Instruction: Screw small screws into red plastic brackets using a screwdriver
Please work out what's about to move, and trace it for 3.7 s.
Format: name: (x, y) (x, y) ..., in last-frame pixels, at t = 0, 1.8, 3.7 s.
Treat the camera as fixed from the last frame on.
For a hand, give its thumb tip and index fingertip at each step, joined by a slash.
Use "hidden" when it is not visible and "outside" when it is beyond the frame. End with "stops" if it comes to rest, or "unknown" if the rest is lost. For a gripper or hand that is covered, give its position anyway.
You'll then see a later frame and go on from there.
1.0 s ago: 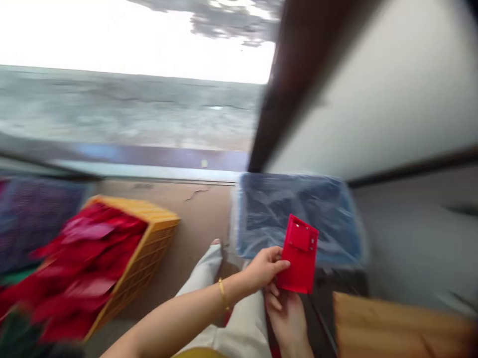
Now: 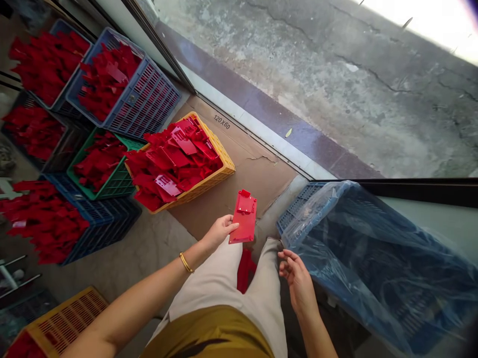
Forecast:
left hand: (243, 224)/(240, 223) (278, 217)/(276, 218) (265, 324)/(256, 306)
right hand: (286, 257)/(285, 252) (312, 275)/(309, 280) outside

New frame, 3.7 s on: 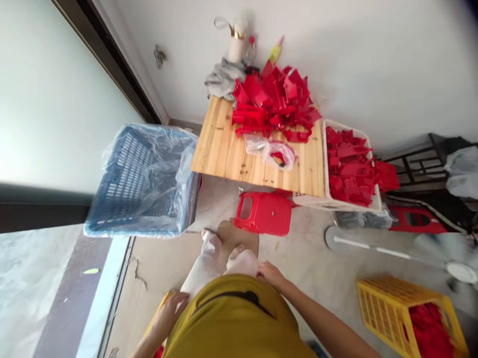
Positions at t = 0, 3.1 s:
red plastic stool: (265, 213) (257, 226)
left hand: (188, 300)/(191, 300) (245, 214)/(245, 215)
right hand: (252, 268)/(253, 266) (277, 231)/(277, 231)

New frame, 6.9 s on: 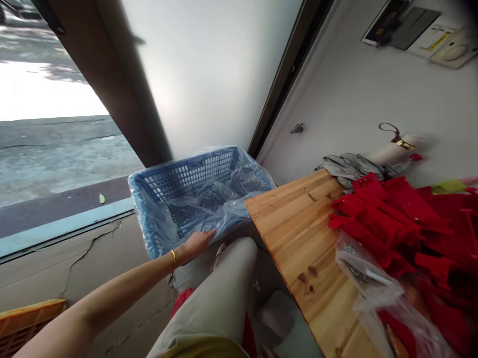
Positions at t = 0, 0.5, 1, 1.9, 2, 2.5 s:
blue crate with clear plastic liner: (200, 199) (197, 208) (255, 238) stops
orange and black screwdriver: (391, 345) (391, 345) (391, 345) (379, 329) (385, 332) outside
clear plastic bag of small red parts: (403, 323) (403, 323) (403, 323) (420, 335) (423, 335) (424, 342)
left hand: (205, 242)/(215, 232) (208, 253)/(216, 237) (277, 351)/outside (379, 339)/(388, 339) (376, 334)/(374, 331) (383, 341)/(395, 353)

